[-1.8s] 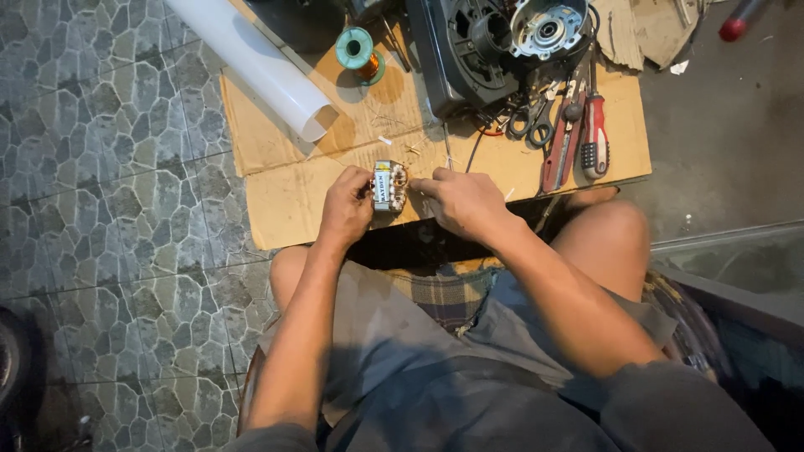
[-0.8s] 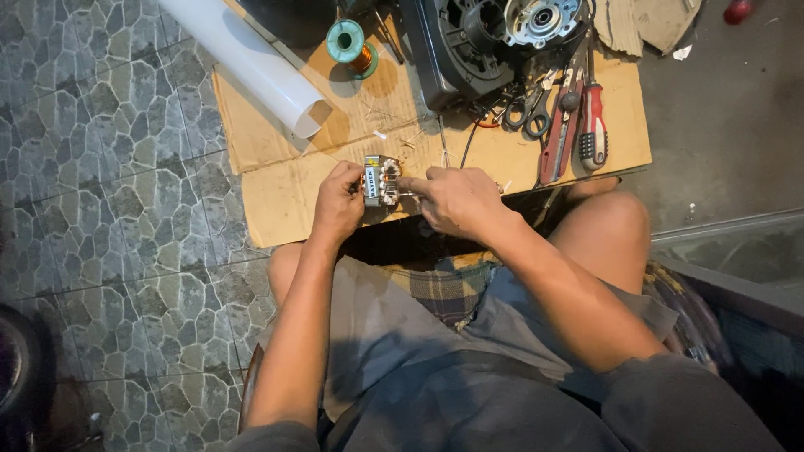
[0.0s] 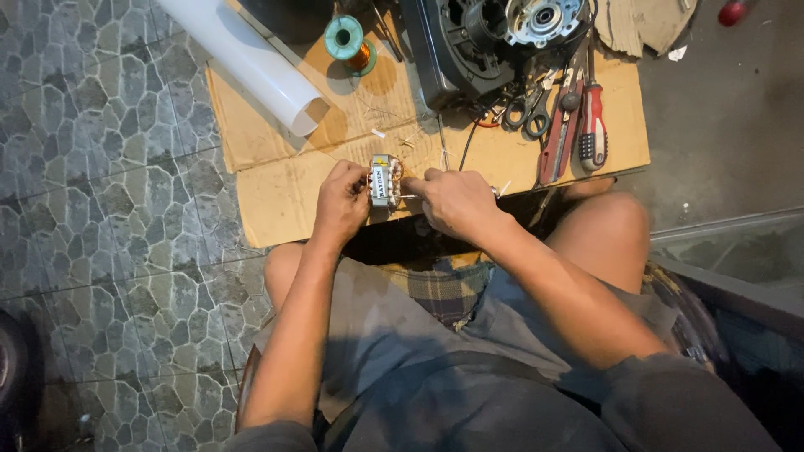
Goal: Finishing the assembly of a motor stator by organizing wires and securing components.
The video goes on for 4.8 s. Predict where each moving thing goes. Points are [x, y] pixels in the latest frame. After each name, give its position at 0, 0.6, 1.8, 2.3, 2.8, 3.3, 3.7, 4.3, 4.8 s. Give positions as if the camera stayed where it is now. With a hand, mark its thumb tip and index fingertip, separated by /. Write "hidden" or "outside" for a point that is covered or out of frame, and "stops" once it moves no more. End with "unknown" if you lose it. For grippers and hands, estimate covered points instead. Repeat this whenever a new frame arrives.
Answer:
clear-handled tester screwdriver: [417, 196] [416, 187] hidden hidden hidden [486, 146] [481, 148] [488, 147] [488, 147]
right hand: [433, 199]/[414, 187] [428, 189]/[429, 186] [428, 190]/[429, 191] [426, 188]/[424, 190] [421, 185]/[423, 190] [455, 159]/[446, 160] [455, 141]/[449, 148] [418, 192]/[410, 186] [416, 186]/[415, 182]

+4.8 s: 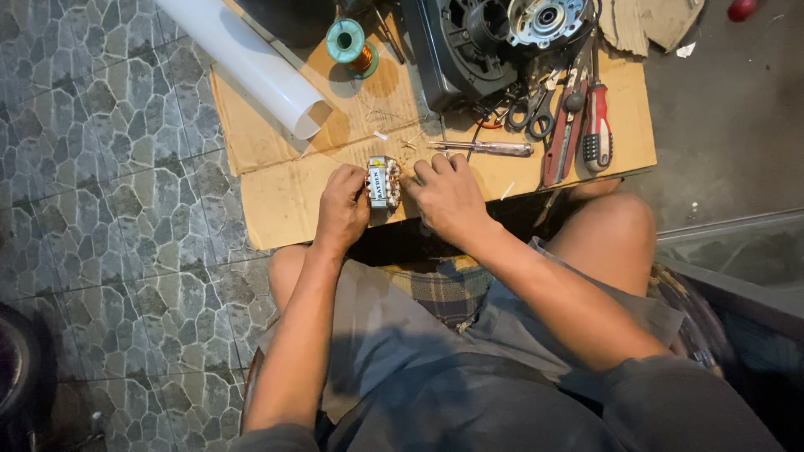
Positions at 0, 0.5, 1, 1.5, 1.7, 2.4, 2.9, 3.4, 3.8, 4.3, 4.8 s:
motor stator with copper windings: [382, 182] [382, 182] [397, 190] [400, 185] [399, 185] [400, 182] [397, 182] [397, 183] [395, 184] [389, 182] [399, 178]
left hand: [365, 188]/[374, 189] [365, 190]/[377, 187] [375, 195]/[376, 192] [377, 192]/[374, 186] [377, 191]/[376, 189] [383, 192]/[382, 183] [386, 185]/[383, 172] [375, 187]/[382, 181] [374, 187]/[381, 180] [368, 190]/[370, 184] [377, 177]/[378, 178]
right hand: [410, 186]/[409, 182] [407, 190]/[409, 185] [398, 219]/[391, 154] [399, 218]/[403, 147] [399, 219]/[399, 150] [409, 216]/[400, 149] [403, 216]/[398, 148] [400, 217]/[394, 151] [400, 220]/[388, 150] [421, 191]/[408, 166] [413, 191]/[415, 196]

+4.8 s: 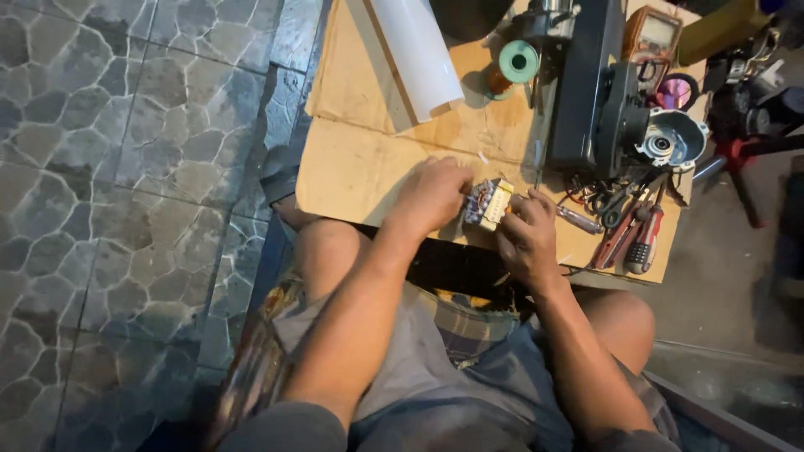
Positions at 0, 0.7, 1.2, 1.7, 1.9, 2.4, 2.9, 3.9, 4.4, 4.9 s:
left hand: [461, 192]/[463, 193] [434, 183]/[438, 182] [467, 187]/[466, 187] [464, 186]/[462, 196] [462, 186]/[463, 193] [467, 193]/[467, 190] [460, 194]/[460, 186] [456, 208]/[465, 193] [454, 196]/[454, 188] [528, 209]/[535, 205]
right hand: [496, 221]/[501, 227] [491, 217]/[498, 226] [495, 220]/[495, 224] [496, 217]/[498, 224] [501, 214]/[502, 211] [498, 216]/[506, 213] [504, 211]/[506, 214] [503, 219]/[504, 213] [500, 219]/[498, 211] [502, 225]/[504, 221]

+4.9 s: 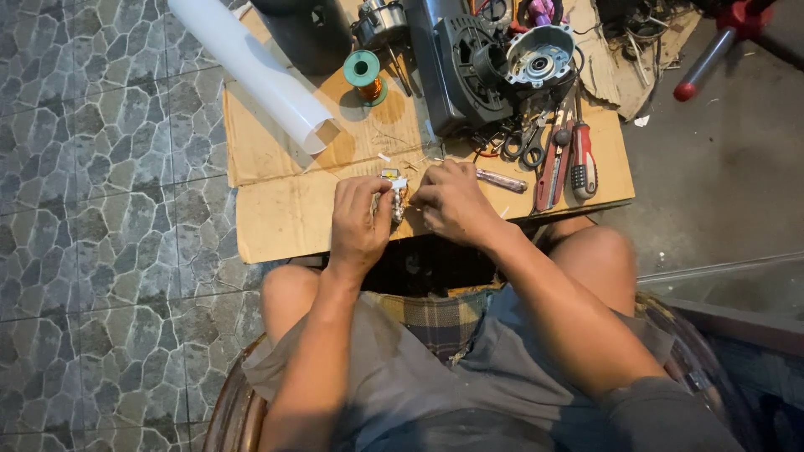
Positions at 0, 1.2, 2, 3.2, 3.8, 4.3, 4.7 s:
left hand: [391, 191]/[393, 184] [377, 200]/[378, 185] [376, 200]/[380, 194] stops
right hand: [426, 211]/[425, 207] [419, 199]/[418, 195] stops

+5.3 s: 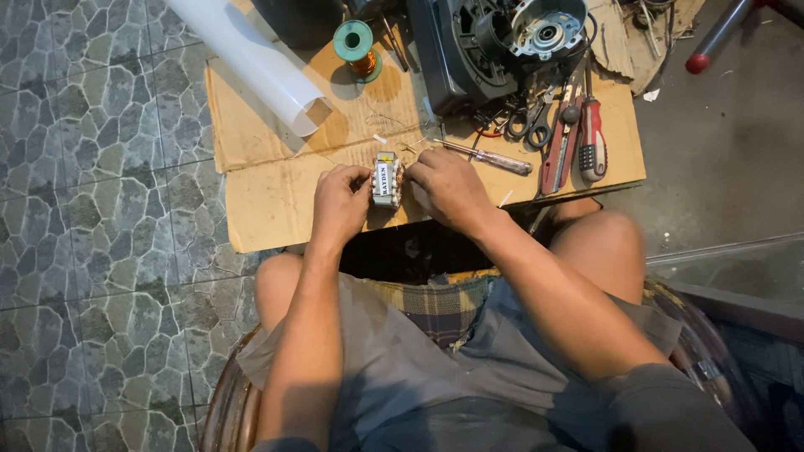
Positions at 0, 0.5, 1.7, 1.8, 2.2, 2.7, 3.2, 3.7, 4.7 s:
motor stator with copper windings: [386, 181] [386, 180] [386, 181] [386, 182] [386, 182] [385, 181] [387, 180] [375, 192] [371, 191]
left hand: [373, 186]/[376, 185] [373, 186]/[376, 185] [375, 187]/[378, 184] [373, 186]/[377, 183] [371, 187]/[378, 184] [371, 190]/[377, 184] [389, 204]/[369, 138] [386, 226]/[373, 158] [385, 225]/[372, 160]
right hand: [409, 183]/[417, 181] [412, 186]/[417, 182] [414, 180]/[416, 175] [413, 182]/[415, 176] [410, 181]/[404, 162] [414, 182]/[400, 161] [420, 183]/[418, 175] [420, 185]/[424, 178] [414, 197]/[418, 195]

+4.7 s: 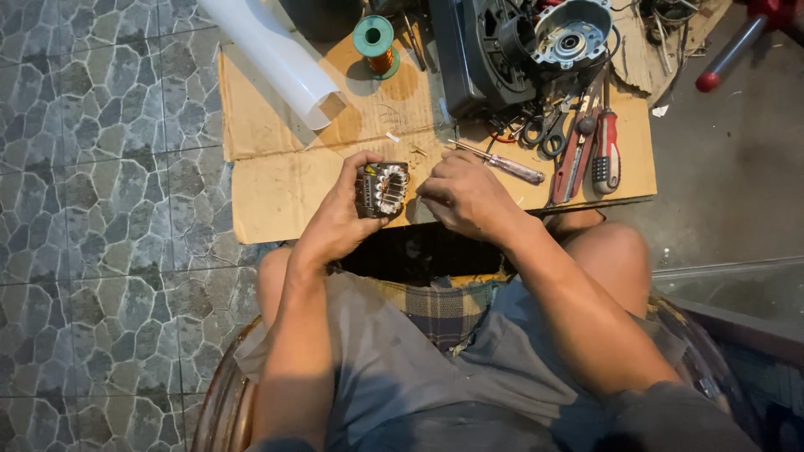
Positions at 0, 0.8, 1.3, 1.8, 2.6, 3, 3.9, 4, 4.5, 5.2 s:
left hand: [394, 225]/[385, 158] [392, 217]/[379, 161] [393, 205]/[380, 156] [386, 207]/[366, 154] [392, 210]/[366, 158] [393, 212]/[367, 161] [404, 203]/[371, 165] [405, 203]/[370, 156] [398, 208]/[363, 163] [403, 212]/[366, 165]
right hand: [424, 198]/[428, 196] [422, 190]/[421, 188] [425, 192]/[413, 170] [421, 195]/[413, 183] [414, 201]/[412, 195] [415, 204]/[416, 204] [417, 187]/[419, 188] [415, 189]/[419, 189] [421, 197]/[413, 192] [468, 159]/[457, 154]

